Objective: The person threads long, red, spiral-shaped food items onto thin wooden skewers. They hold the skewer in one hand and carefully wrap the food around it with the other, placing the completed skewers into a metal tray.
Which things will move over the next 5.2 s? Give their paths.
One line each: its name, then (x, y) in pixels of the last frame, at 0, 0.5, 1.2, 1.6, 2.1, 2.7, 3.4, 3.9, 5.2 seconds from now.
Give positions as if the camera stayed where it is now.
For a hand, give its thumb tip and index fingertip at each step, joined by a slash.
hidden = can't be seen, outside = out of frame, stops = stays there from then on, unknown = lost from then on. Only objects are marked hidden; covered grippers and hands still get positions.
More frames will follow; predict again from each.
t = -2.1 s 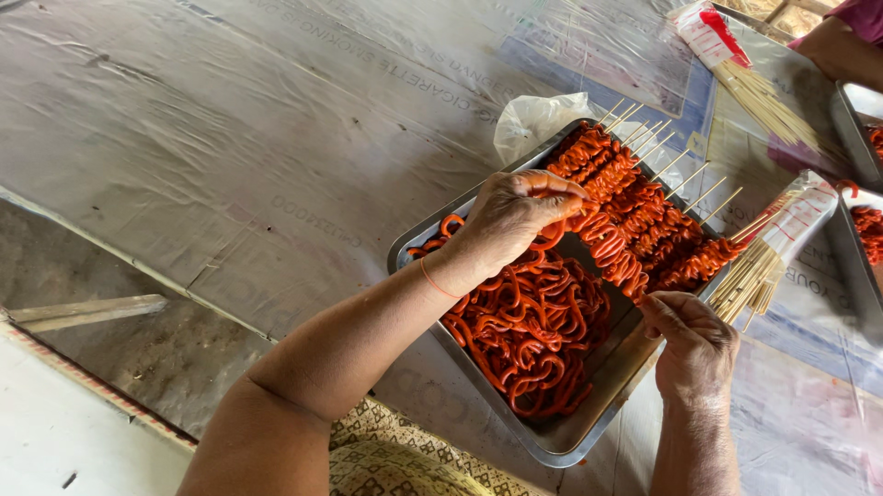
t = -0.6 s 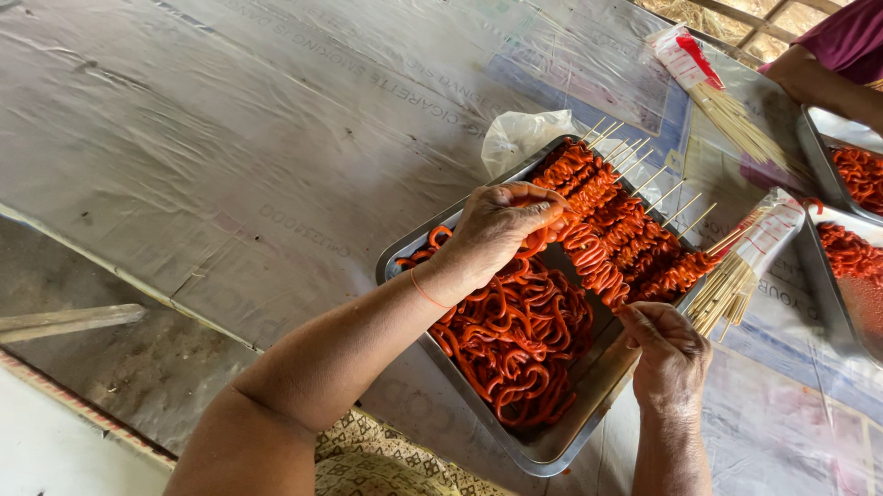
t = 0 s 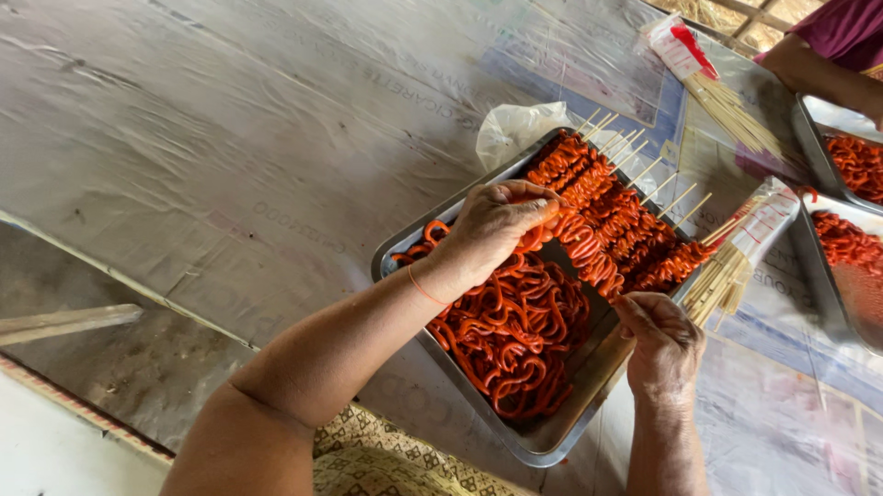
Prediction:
wooden skewer with red coiled food: (588, 254) (586, 255) (591, 265) (584, 263) (574, 267) (578, 273) (599, 267) (593, 264) (591, 258)
left hand: (553, 207)/(561, 209) (562, 212)/(571, 207) (583, 249)/(580, 237) (586, 273)/(588, 258) (582, 265)/(570, 249) (580, 262)/(582, 255) (560, 239)/(562, 238) (545, 213)/(553, 209) (575, 242)/(557, 227)
right hand: (622, 303)/(620, 303) (611, 302)/(605, 306) (613, 306)/(606, 308) (607, 307)/(600, 309) (601, 309)/(598, 310) (609, 314)/(600, 317) (637, 310)/(633, 309) (633, 309)/(636, 304) (622, 303)/(626, 301)

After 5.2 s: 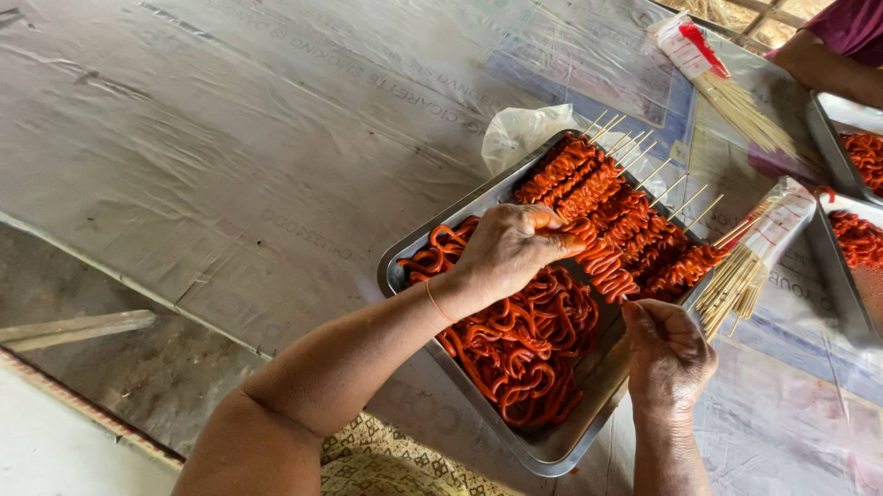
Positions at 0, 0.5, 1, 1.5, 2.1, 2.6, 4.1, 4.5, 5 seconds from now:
wooden skewer with red coiled food: (600, 262) (620, 262) (600, 265) (599, 261) (624, 254) (608, 263) (599, 263) (598, 261) (602, 275)
left hand: (584, 246)/(565, 230) (568, 227)/(575, 223) (557, 209)/(565, 206) (566, 218)/(573, 213) (571, 229)/(578, 224) (562, 215)/(567, 213) (574, 235)/(580, 223) (579, 238)/(581, 232) (570, 241)/(578, 239)
right hand: (632, 307)/(636, 305) (653, 307)/(657, 305) (640, 311)/(650, 307) (632, 311)/(639, 303) (649, 307)/(645, 303) (640, 313)/(647, 303) (626, 312)/(632, 304) (628, 310)/(621, 311) (645, 313)/(644, 311)

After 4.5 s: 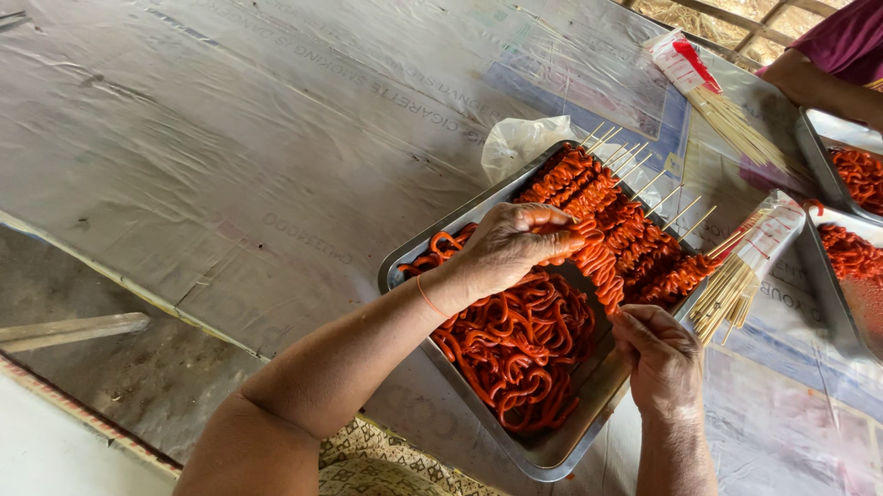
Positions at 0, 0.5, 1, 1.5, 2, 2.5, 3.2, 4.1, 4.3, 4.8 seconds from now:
wooden skewer with red coiled food: (596, 265) (600, 278) (598, 266) (594, 267) (591, 269) (616, 265) (601, 264) (602, 266) (592, 267) (577, 259)
left hand: (578, 241)/(580, 235) (568, 244)/(576, 242) (558, 222)/(564, 220) (559, 224)/(564, 219) (571, 237)/(572, 227) (568, 233)/(572, 225) (563, 224)/(570, 218) (581, 245)/(587, 222) (580, 244)/(586, 234) (573, 231)/(580, 222)
right hand: (625, 313)/(617, 314) (642, 316)/(640, 315) (643, 313)/(646, 309) (638, 314)/(642, 310) (626, 315)/(629, 314) (646, 315)/(649, 311) (641, 316)/(653, 310) (630, 318)/(642, 313) (617, 319)/(613, 311) (594, 322)/(587, 320)

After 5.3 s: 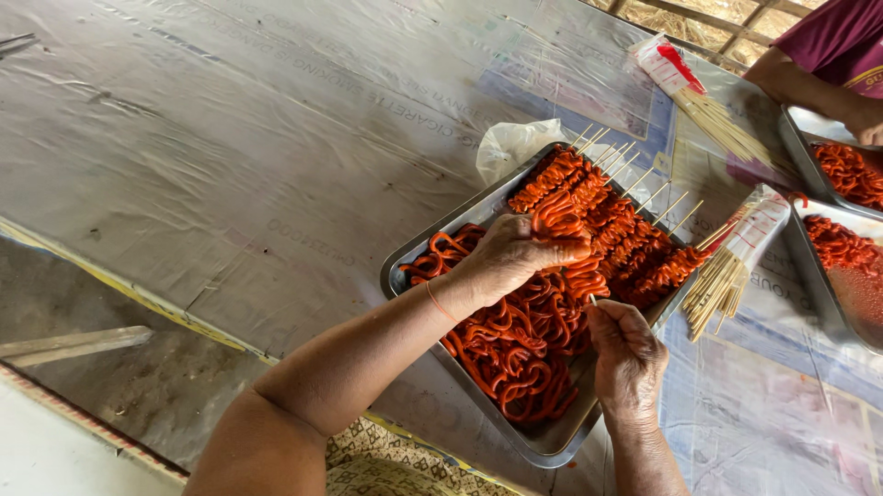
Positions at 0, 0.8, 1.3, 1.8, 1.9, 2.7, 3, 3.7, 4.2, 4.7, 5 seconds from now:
wooden skewer with red coiled food: (571, 249) (589, 246) (574, 257) (581, 254) (580, 253) (587, 250) (585, 248) (575, 251) (571, 236) stops
left hand: (577, 248)/(588, 240) (561, 271)/(562, 246) (559, 214)/(569, 216) (572, 250)/(571, 230) (574, 246)/(576, 233) (558, 220)/(562, 216) (556, 223)/(557, 226) (558, 213)/(562, 204) (585, 272)/(595, 258) (592, 277)/(600, 265) (596, 288)/(600, 272)
right hand: (595, 311)/(591, 307) (611, 311)/(602, 309) (607, 306)/(597, 307) (611, 308)/(603, 310) (610, 305)/(609, 306) (619, 303)/(610, 308) (614, 305)/(604, 307) (612, 307)/(605, 306) (600, 308)/(591, 306) stops

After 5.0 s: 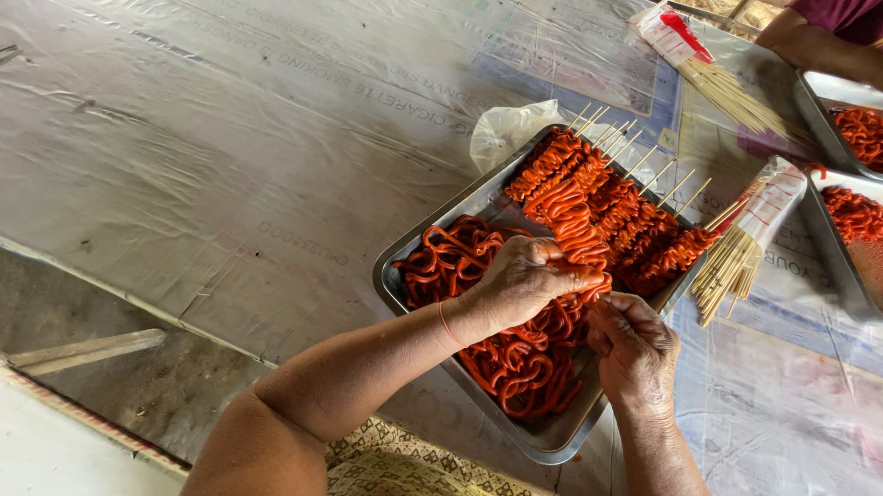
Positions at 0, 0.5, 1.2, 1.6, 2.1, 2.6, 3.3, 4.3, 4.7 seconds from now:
wooden skewer with red coiled food: (575, 231) (573, 243) (577, 241) (571, 248) (577, 253) (589, 247) stops
left hand: (598, 284)/(602, 267) (582, 252)/(589, 246) (570, 258)/(568, 251) (545, 202)/(556, 192) (566, 216)/(573, 219) (559, 227)/(562, 218) (536, 194)/(545, 190) (542, 203)/(549, 195) (549, 211)/(560, 204)
right hand: (608, 305)/(600, 300) (607, 304)/(598, 302) (612, 303)/(604, 300) (607, 307)/(600, 301) (611, 305)/(604, 302) (627, 301)/(616, 301) (632, 301)/(635, 295) (622, 303)/(623, 293) (627, 299)/(621, 295)

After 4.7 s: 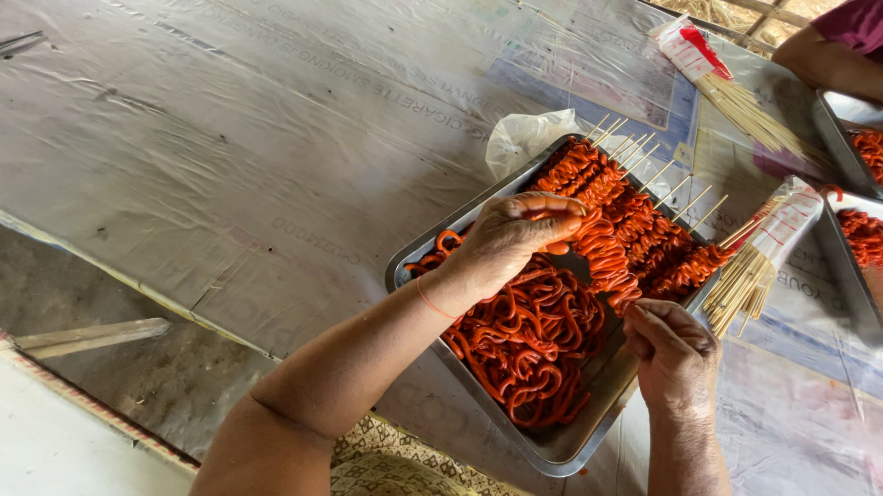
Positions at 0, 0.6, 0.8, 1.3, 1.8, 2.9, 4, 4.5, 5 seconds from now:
wooden skewer with red coiled food: (604, 258) (598, 262) (601, 261) (601, 258) (599, 256) (603, 300) (704, 256) (701, 249) (694, 245)
left hand: (567, 220)/(578, 213) (558, 205)/(565, 205) (557, 207)/(566, 207) (559, 208)/(568, 206) (560, 210)/(571, 200) (592, 315)/(605, 273) (679, 251)/(678, 230) (672, 239)/(678, 223) (651, 246)/(656, 243)
right hand: (641, 311)/(635, 307) (647, 313)/(655, 305) (646, 310)/(652, 304) (646, 306)/(653, 303) (634, 310)/(642, 307) (634, 320)/(643, 320) (748, 334)/(756, 337) (758, 338)/(744, 335) (758, 339)/(755, 336)

